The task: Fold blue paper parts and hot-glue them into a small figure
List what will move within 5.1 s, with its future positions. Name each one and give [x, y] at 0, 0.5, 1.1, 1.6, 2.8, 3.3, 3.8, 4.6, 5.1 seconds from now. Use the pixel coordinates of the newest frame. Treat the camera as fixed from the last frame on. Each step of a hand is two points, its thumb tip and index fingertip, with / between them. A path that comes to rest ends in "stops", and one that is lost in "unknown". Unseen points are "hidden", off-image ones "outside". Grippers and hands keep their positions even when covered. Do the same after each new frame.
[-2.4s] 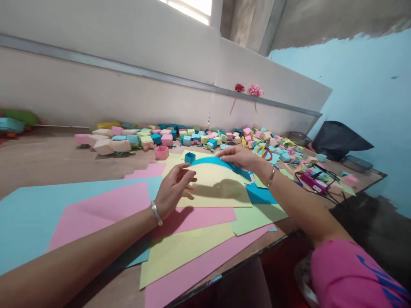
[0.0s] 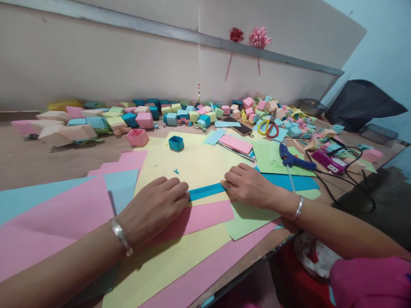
blue paper strip: [205, 192] [207, 191] [207, 191] [210, 189] [173, 203] [169, 187] [174, 176] [179, 180] [181, 176]
left hand: [183, 199]/[185, 205] [178, 203]/[182, 208] [178, 207]/[177, 210] [195, 212]/[202, 195] unknown
right hand: [225, 184]/[231, 189] [226, 184]/[232, 188] [232, 185]/[234, 187] [229, 186]/[229, 188] [210, 172]/[206, 175] [191, 173]/[193, 177] [201, 161]/[202, 167] [200, 170]/[199, 175] [199, 168]/[192, 172]

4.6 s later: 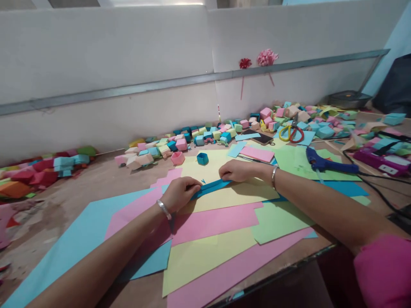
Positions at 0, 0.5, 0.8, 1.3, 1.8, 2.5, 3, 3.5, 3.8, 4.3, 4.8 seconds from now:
blue paper strip: [209, 187] [210, 184] [210, 185] [212, 190] [218, 187] [218, 190] [212, 193] [221, 189] [217, 191] stops
left hand: [201, 187]/[203, 189] [201, 180]/[202, 183] [202, 185]/[199, 195] [203, 190]/[200, 197] [203, 190]/[200, 196] [202, 193]/[199, 197] [202, 195]/[214, 190] [202, 194]/[214, 192] [192, 202]/[192, 209] [186, 191]/[188, 196] [193, 203]/[194, 201]
right hand: [226, 178]/[225, 183] [225, 177]/[219, 181] [224, 177]/[219, 182] [222, 183]/[225, 183] [238, 177]/[240, 177] [238, 180]/[235, 179] [226, 193]/[226, 194] [245, 189]/[248, 193] [244, 190]/[247, 194] [245, 190]/[246, 193] [248, 187]/[245, 190]

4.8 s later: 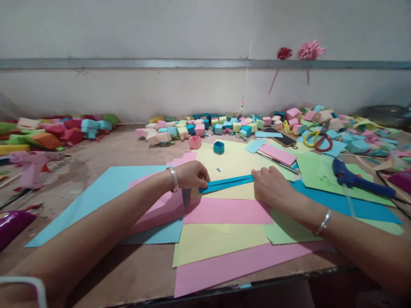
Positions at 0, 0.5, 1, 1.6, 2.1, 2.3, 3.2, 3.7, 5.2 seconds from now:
blue paper strip: [229, 182] [230, 182] [227, 180] [227, 182] [227, 182] [228, 183] [231, 182] [230, 182] [239, 181]
left hand: [206, 187]/[207, 186] [205, 190]/[203, 188] [209, 182]/[204, 184] [208, 183]/[203, 186] [208, 183]/[203, 187] [206, 184]/[205, 185] [205, 184]/[221, 183] [203, 197]/[202, 204] [228, 199]/[218, 196]
right hand: [263, 184]/[258, 186] [262, 182]/[256, 180] [263, 184]/[258, 183] [264, 185]/[258, 183] [264, 185]/[258, 183] [264, 184]/[258, 184] [263, 184]/[259, 187] [260, 186]/[260, 189] [280, 184]/[276, 184]

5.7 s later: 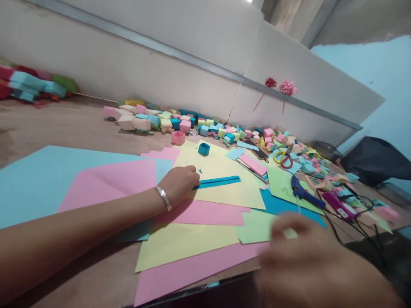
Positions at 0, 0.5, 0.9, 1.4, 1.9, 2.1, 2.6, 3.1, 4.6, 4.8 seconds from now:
blue paper strip: [215, 182] [208, 183] [212, 181] [214, 183] [213, 183] [215, 184] [216, 185] [208, 165] [205, 164] [202, 166]
left hand: [198, 180]/[192, 188] [198, 181]/[192, 182] [198, 180]/[192, 182] [195, 178]/[195, 183] [190, 183]/[191, 191] [191, 185]/[189, 195] [198, 186]/[203, 180] [187, 166]/[190, 169] [189, 165]/[194, 163] [190, 165]/[191, 169]
right hand: [265, 278]/[252, 273] [229, 178]/[227, 179] [228, 178]/[227, 180] [235, 180]/[233, 184] [235, 184]/[234, 188] [238, 188]/[238, 194] [233, 187]/[227, 184] [223, 161]/[218, 164] [218, 167]/[214, 168] [214, 172]/[209, 168]

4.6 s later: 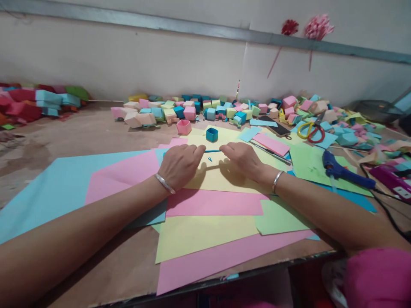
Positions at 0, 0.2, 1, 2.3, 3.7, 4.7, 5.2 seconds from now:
blue paper strip: [213, 151] [210, 155] [216, 150] [231, 151] [194, 146] [193, 140] [188, 132]
left hand: [195, 156]/[201, 153] [196, 156]/[199, 159] [200, 156]/[200, 160] [192, 138]/[198, 142] [206, 148]/[203, 155] [214, 156]/[211, 160] [210, 151]/[208, 151]
right hand: [228, 153]/[224, 155] [224, 159]/[219, 155] [231, 146]/[230, 153] [251, 157]/[252, 159] [216, 174]/[209, 177] [217, 169]/[209, 170] [215, 172]/[210, 175]

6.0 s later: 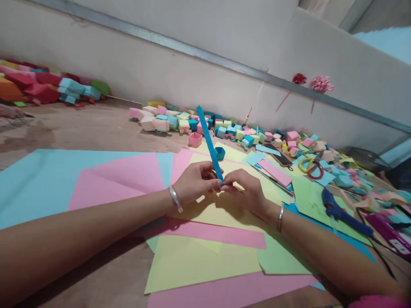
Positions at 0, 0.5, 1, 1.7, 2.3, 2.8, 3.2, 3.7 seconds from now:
blue paper strip: [210, 144] [209, 141] [214, 141] [225, 139] [228, 147] [225, 146] [221, 161] [219, 165]
left hand: [226, 184]/[223, 177] [225, 183]/[224, 179] [218, 182]/[217, 183] [224, 181]/[220, 180] [222, 180]/[220, 181] [220, 178]/[219, 181] stops
right hand: [222, 187]/[225, 188] [225, 184]/[227, 181] [221, 186]/[222, 187] [223, 182]/[223, 185] [225, 178]/[222, 176] [226, 179]/[222, 175] [228, 181]/[222, 176] [230, 181]/[223, 180]

